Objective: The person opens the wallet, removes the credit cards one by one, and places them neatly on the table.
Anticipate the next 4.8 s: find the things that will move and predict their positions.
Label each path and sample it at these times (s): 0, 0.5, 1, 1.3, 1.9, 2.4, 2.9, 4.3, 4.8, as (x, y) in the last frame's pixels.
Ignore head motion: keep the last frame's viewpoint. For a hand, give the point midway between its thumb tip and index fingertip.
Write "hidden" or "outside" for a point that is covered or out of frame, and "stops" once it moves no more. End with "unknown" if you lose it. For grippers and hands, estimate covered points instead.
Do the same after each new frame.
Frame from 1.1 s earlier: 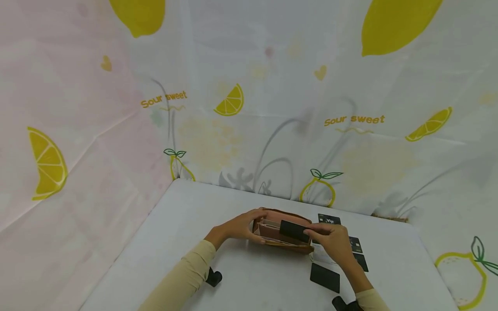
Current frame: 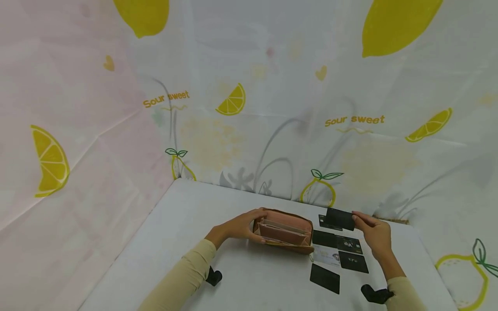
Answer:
plain black card: (341, 219) (359, 222) (358, 229) (356, 229) stops
right hand: (351, 215) (370, 219) (369, 224) (366, 224) (355, 222) (344, 229) (318, 218) (272, 242) (273, 243)

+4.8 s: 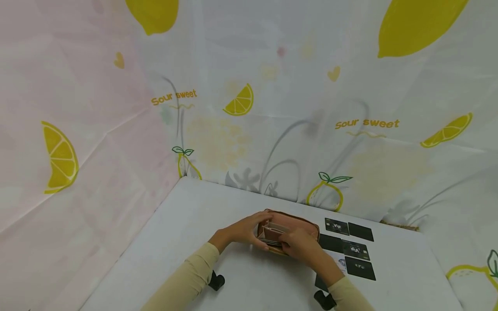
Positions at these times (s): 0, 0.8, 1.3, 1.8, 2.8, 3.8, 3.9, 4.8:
dark blue VIP card: hidden hidden (271, 239) (272, 240) (285, 227) (353, 226) (361, 229) (385, 254)
right hand: (278, 246) (275, 249) (276, 242) (278, 244) (294, 230) (365, 229) (373, 230) (395, 255)

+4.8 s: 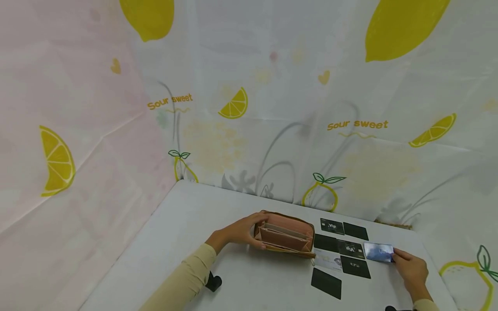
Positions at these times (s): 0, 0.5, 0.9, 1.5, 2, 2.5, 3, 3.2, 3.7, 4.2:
right hand: (389, 253) (385, 255) (380, 255) (308, 228) (266, 245) (263, 246) (262, 245) (261, 247) (260, 249) (265, 248)

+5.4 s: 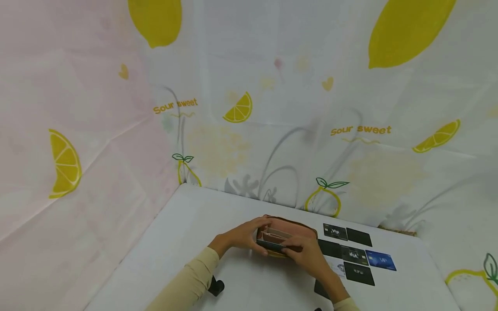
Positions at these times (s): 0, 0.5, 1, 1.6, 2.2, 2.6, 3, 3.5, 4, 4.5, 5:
teal VIP card: (271, 245) (275, 241) (285, 238) (326, 237) (368, 251) (388, 269) (391, 281) stops
right hand: (276, 250) (282, 240) (295, 236) (338, 235) (381, 246) (401, 265) (402, 279) (395, 281) (380, 259) (317, 242) (290, 254)

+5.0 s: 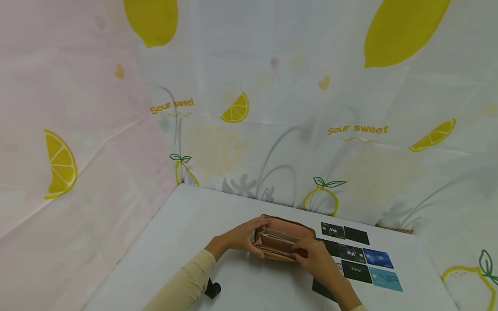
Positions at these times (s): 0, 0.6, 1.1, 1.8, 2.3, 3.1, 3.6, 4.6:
plain black card: hidden hidden hidden hidden hidden (292, 255) (293, 251) (300, 243)
right hand: (288, 254) (287, 256) (287, 258) (293, 258) (291, 256) (294, 259) (297, 251) (309, 243)

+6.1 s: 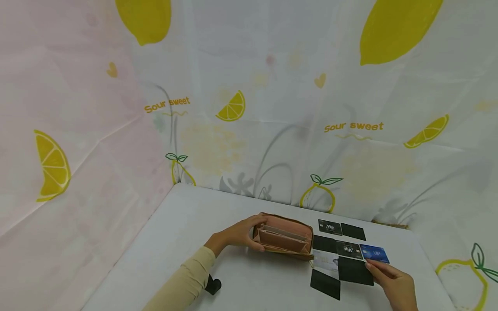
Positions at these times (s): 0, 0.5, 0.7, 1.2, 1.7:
plain black card: (356, 271) (362, 289) (361, 292) (359, 292) hidden
right hand: (363, 264) (364, 280) (363, 284) (359, 291) unknown

